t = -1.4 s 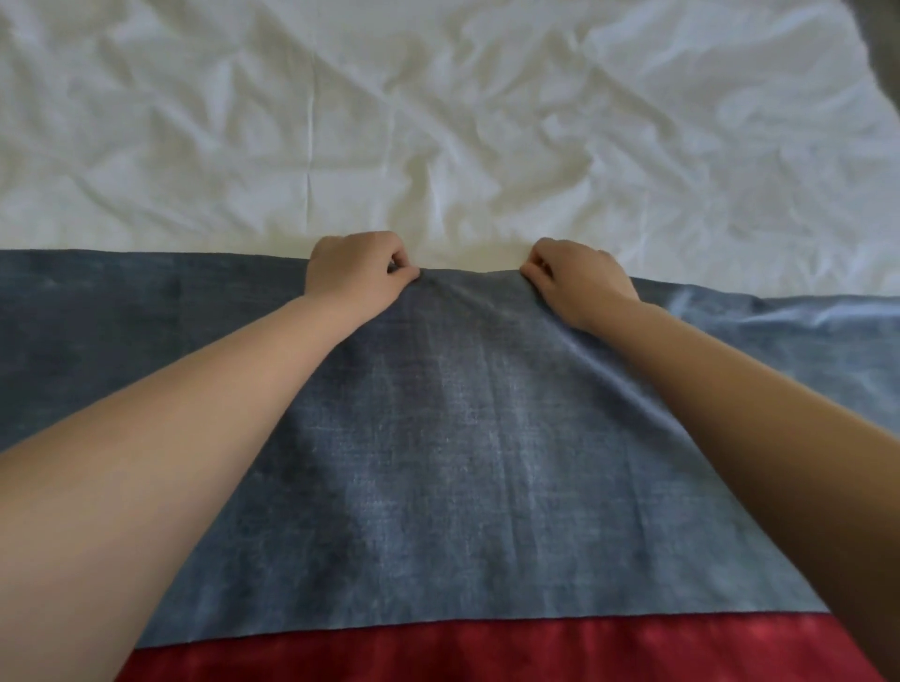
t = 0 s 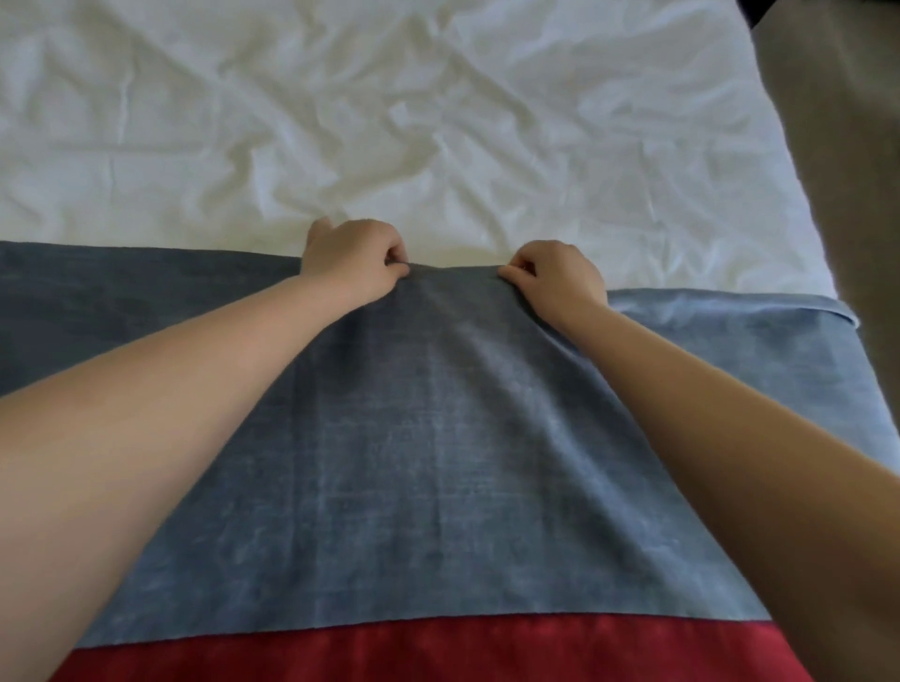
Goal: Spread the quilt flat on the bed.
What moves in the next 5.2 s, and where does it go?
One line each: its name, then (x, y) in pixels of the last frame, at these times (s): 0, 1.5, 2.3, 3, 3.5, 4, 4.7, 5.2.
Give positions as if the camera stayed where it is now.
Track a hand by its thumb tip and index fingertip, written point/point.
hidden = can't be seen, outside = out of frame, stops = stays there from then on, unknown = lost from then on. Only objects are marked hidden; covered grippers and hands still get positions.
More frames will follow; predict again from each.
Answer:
blue-gray and red bed runner: (436, 471) (494, 464) (559, 464) (650, 445) (671, 445) (679, 444) (681, 441) (684, 436)
left hand: (405, 255)/(403, 266) (469, 244)/(449, 263) (631, 264)/(604, 276) (702, 269)/(674, 282) (727, 272)/(708, 281) (756, 260)/(734, 278) (786, 262)/(755, 279) (793, 270)/(779, 279)
right hand: (502, 259)/(515, 278) (657, 275)/(674, 309) (737, 293)/(722, 290) (780, 295)/(778, 300) (796, 273)/(795, 292) (813, 286)/(810, 293) (844, 300)/(819, 296) (838, 314)/(827, 319)

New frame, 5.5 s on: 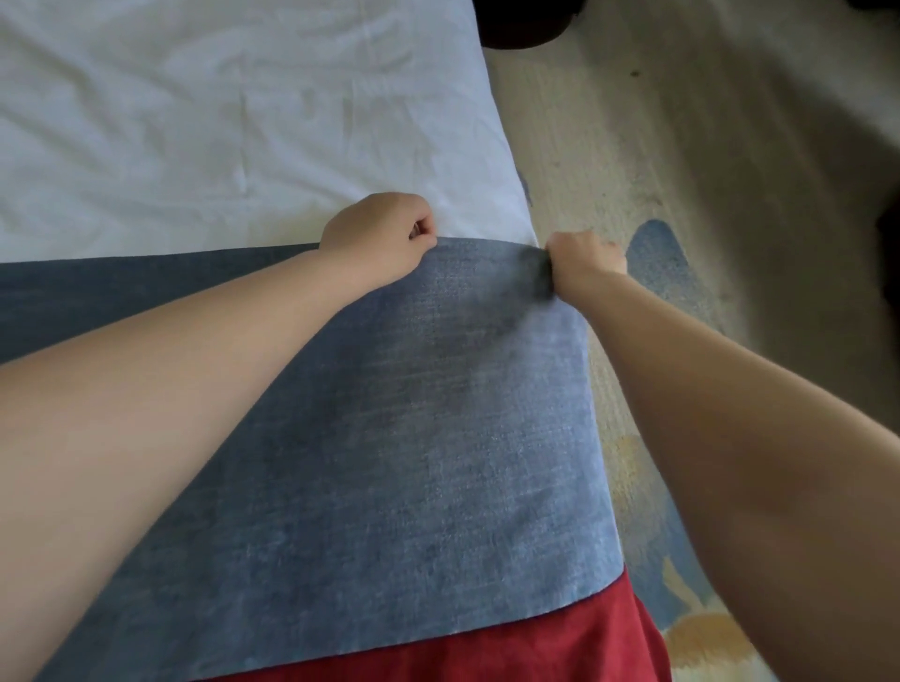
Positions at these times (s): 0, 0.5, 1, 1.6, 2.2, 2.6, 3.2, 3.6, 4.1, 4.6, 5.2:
blue-gray and red bed runner: (352, 450) (291, 490) outside outside outside outside outside outside outside outside outside
left hand: (430, 230)/(428, 238) (310, 224)/(316, 217) outside outside outside outside outside outside outside outside outside
right hand: (572, 261)/(558, 257) (444, 246)/(431, 226) (175, 473)/(267, 371) outside outside outside outside outside outside outside outside

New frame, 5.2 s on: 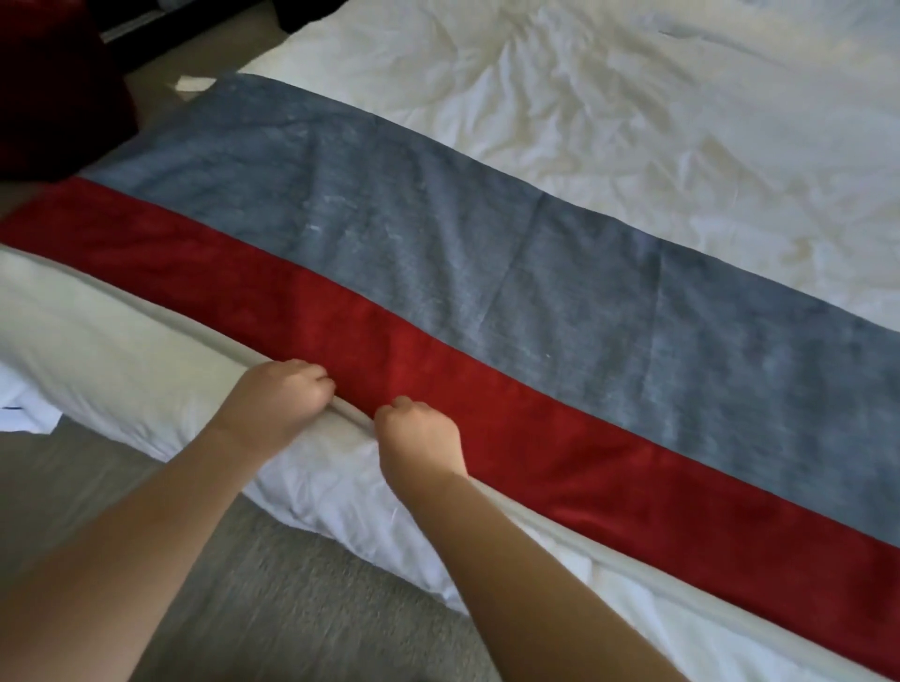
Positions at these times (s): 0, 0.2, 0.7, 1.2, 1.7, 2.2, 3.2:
blue-gray and red bed runner: (471, 316) (468, 319) (376, 293) (282, 249) (284, 248) (323, 271) (494, 296)
left hand: (287, 404)/(300, 408) (274, 414)/(285, 415) (172, 311)/(182, 322) (83, 277)/(109, 287) (9, 261)/(42, 269) (88, 308)/(117, 297) (460, 179)/(459, 164)
right hand: (393, 454)/(391, 439) (388, 516)/(382, 481) (232, 350)/(239, 344) (175, 323)/(184, 316) (112, 355)/(105, 334) (183, 355)/(184, 337) (514, 209)/(533, 193)

